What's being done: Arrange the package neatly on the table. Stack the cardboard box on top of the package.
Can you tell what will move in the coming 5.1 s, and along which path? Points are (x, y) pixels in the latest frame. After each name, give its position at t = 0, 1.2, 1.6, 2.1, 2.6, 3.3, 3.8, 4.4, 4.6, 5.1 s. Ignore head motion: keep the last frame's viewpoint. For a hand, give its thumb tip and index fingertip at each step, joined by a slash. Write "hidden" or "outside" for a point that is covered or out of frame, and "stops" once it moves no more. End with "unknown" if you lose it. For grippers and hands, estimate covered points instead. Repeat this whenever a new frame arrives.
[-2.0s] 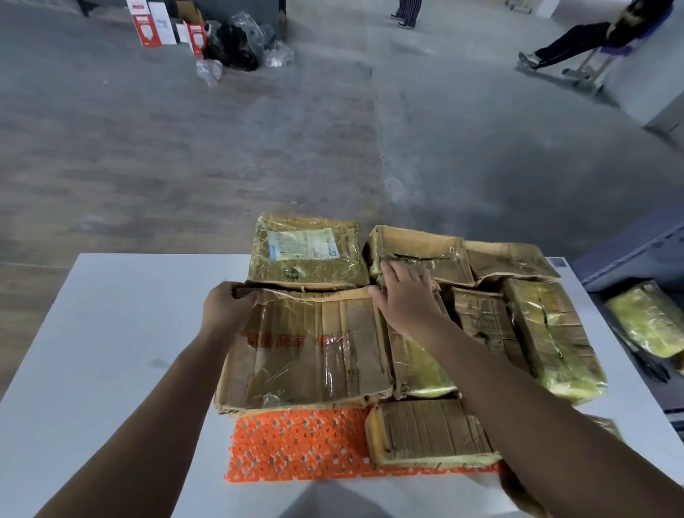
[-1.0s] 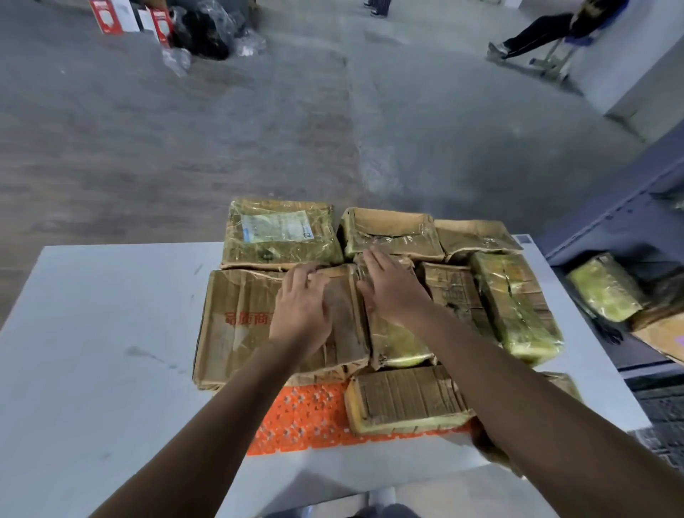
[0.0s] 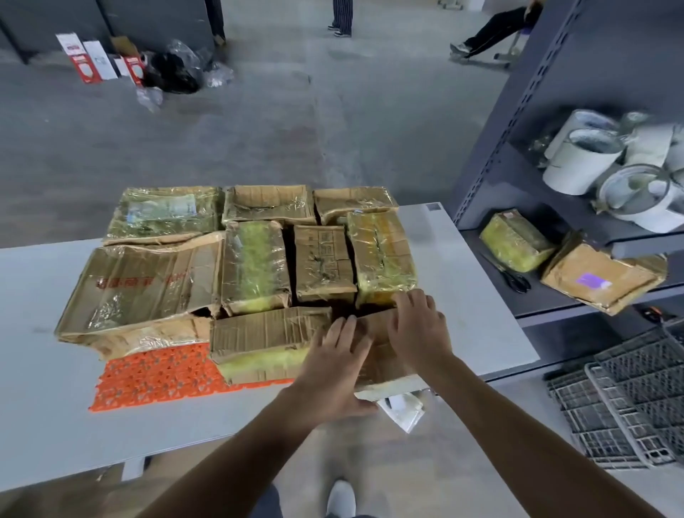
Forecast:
brown package wrapped in yellowish tape: (385, 352) (372, 337) (377, 339) stops
left hand: (376, 402)/(368, 330) (347, 379)/(344, 313) (357, 381)/(346, 314) (354, 338)/(338, 304) (191, 368)/(169, 343) outside unknown
right hand: (392, 307)/(394, 297) (394, 307)/(407, 283) (402, 291)/(411, 269) (362, 269)/(360, 250) (205, 305)/(195, 284) outside outside outside outside outside

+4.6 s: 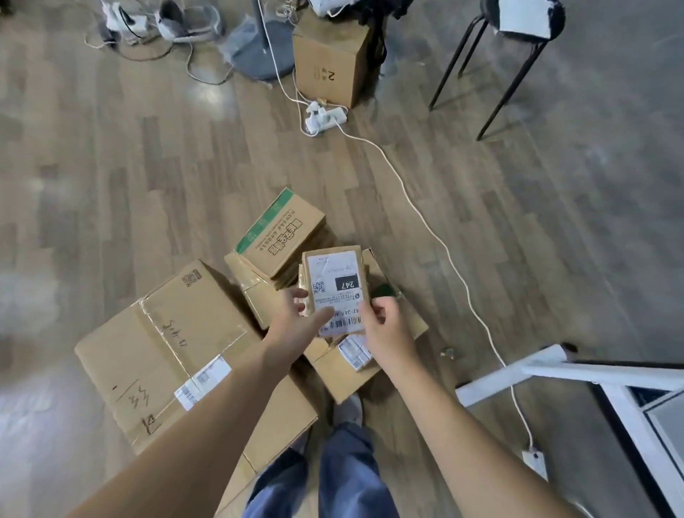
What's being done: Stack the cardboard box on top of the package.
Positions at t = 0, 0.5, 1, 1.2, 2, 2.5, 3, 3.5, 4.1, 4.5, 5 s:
small cardboard box with white 247 label: (336, 290) (412, 399) (431, 421) (420, 384) (356, 309) (672, 449) hidden hidden outside outside outside
left hand: (330, 308)/(310, 296) (390, 415)/(378, 396) (402, 408)/(393, 410) (336, 332)/(325, 324) (311, 310)/(301, 305) (652, 450)/(614, 421) unknown
right hand: (360, 302)/(365, 305) (425, 414)/(440, 425) (450, 435)/(457, 432) (440, 398)/(441, 394) (376, 320)/(374, 316) (662, 485)/outside unknown

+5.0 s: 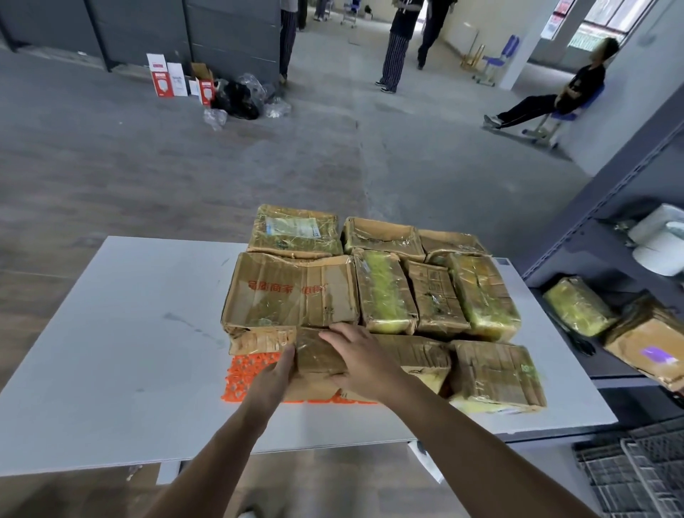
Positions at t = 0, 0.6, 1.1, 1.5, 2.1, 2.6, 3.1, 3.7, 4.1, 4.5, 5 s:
small cardboard box with white 247 label: (321, 363) (325, 361) (333, 356) stops
small cardboard box with red-stamped label: outside outside outside outside outside outside outside (111, 388) (244, 371) (255, 359) (257, 360)
left hand: (292, 343)/(300, 371) (306, 346)/(307, 355) (267, 367)/(279, 376) outside outside outside outside outside/(31, 401) (194, 392)/(213, 367) (218, 360)/(231, 353) (222, 337)/(214, 332)
right hand: (327, 374)/(321, 328) (345, 373)/(342, 330) (298, 371)/(289, 340) (101, 484)/(86, 443) outside outside outside (87, 446)/(123, 394) (261, 392)/(271, 360) (266, 379)/(273, 353) (268, 348)/(278, 328)

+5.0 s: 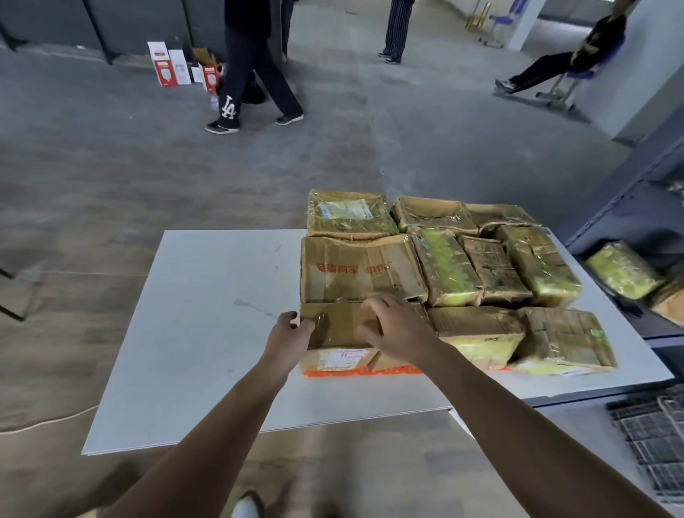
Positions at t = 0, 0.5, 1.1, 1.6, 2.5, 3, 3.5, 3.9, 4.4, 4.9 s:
printed cardboard box with green stripe: outside outside outside outside outside outside outside (54, 350) (344, 269) (371, 196)
left hand: (312, 317)/(298, 314) (294, 327)/(281, 318) outside outside outside outside outside outside (284, 279)/(295, 262) (324, 206)/(330, 182)
right hand: (359, 324)/(361, 305) (350, 319)/(346, 303) (53, 470)/(50, 444) outside outside outside outside (132, 292)/(156, 301) (407, 249)/(407, 245) (421, 200)/(414, 201)

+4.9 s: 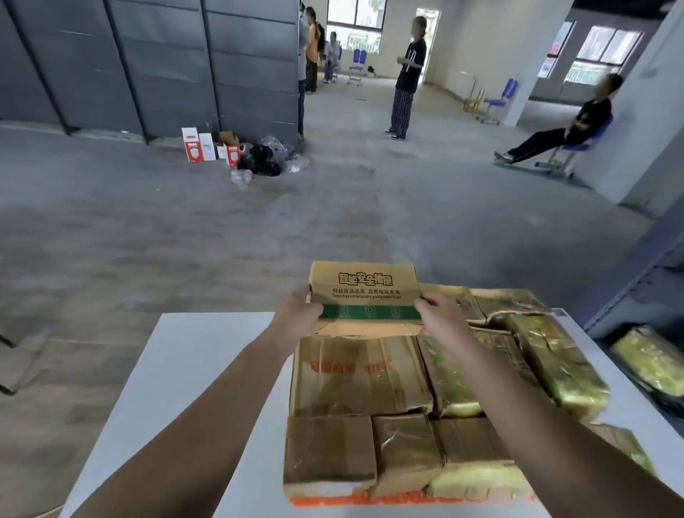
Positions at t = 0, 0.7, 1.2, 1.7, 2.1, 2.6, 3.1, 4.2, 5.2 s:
printed cardboard box with green stripe: (366, 296) (351, 286) stops
left hand: (315, 309)/(323, 281) (314, 293)/(320, 274) (307, 290)/(293, 290) (262, 376)/(246, 367) outside unknown
right hand: (418, 300)/(411, 300) (387, 295)/(384, 285) (384, 306)/(383, 285) (338, 344)/(331, 322) outside/(94, 511) unknown

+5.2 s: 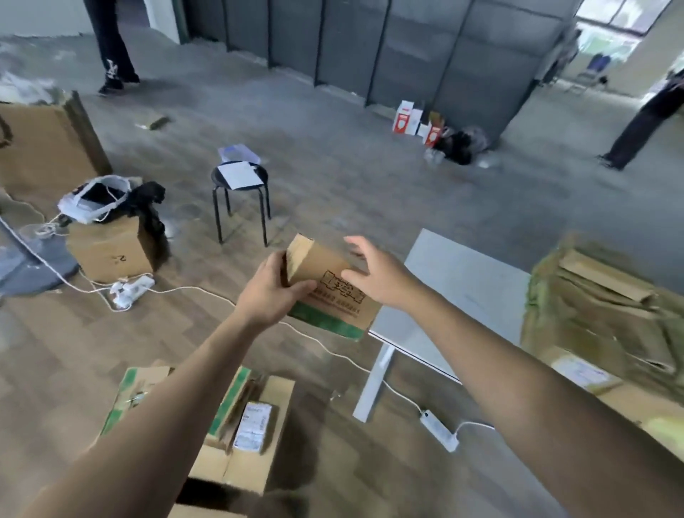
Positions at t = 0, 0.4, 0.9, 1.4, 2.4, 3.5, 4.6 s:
printed cardboard box with green stripe: (333, 288) (496, 288) (661, 317) (644, 294) (616, 288) (678, 297) hidden
left hand: (318, 284)/(293, 257) (468, 277)/(448, 268) (625, 296)/(608, 302) (614, 270)/(604, 277) (584, 266)/(573, 269) (536, 309)/(510, 296) (163, 421)/(149, 420)
right hand: (343, 271)/(345, 238) (543, 287)/(552, 266) outside (679, 311)/(669, 322) (643, 304)/(646, 304) (574, 312)/(571, 289) (227, 375)/(226, 354)

